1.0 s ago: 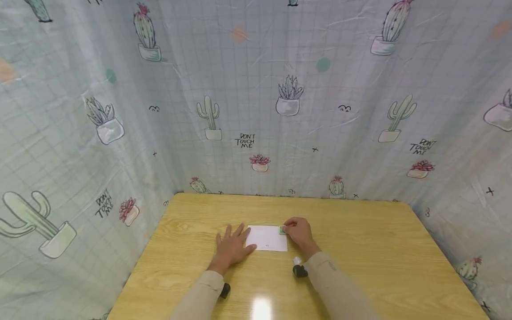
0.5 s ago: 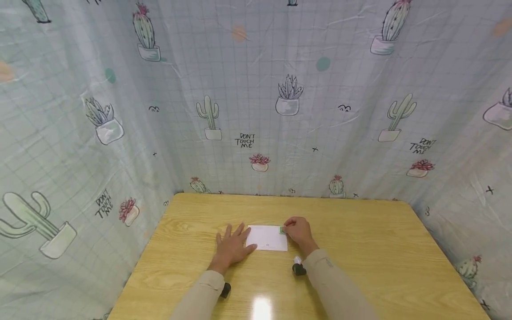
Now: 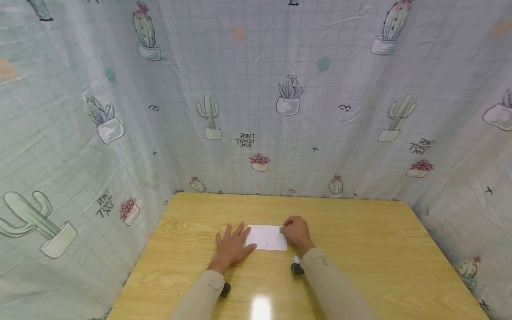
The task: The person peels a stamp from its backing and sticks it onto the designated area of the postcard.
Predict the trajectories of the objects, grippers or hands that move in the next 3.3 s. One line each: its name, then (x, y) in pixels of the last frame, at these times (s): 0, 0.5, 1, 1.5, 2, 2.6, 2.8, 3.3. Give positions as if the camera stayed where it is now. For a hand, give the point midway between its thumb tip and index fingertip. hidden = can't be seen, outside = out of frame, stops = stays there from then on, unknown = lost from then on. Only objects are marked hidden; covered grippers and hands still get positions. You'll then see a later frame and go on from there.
right hand: (282, 229) (280, 228) (282, 229) (284, 225) (283, 230) (283, 233) (287, 234) (298, 226)

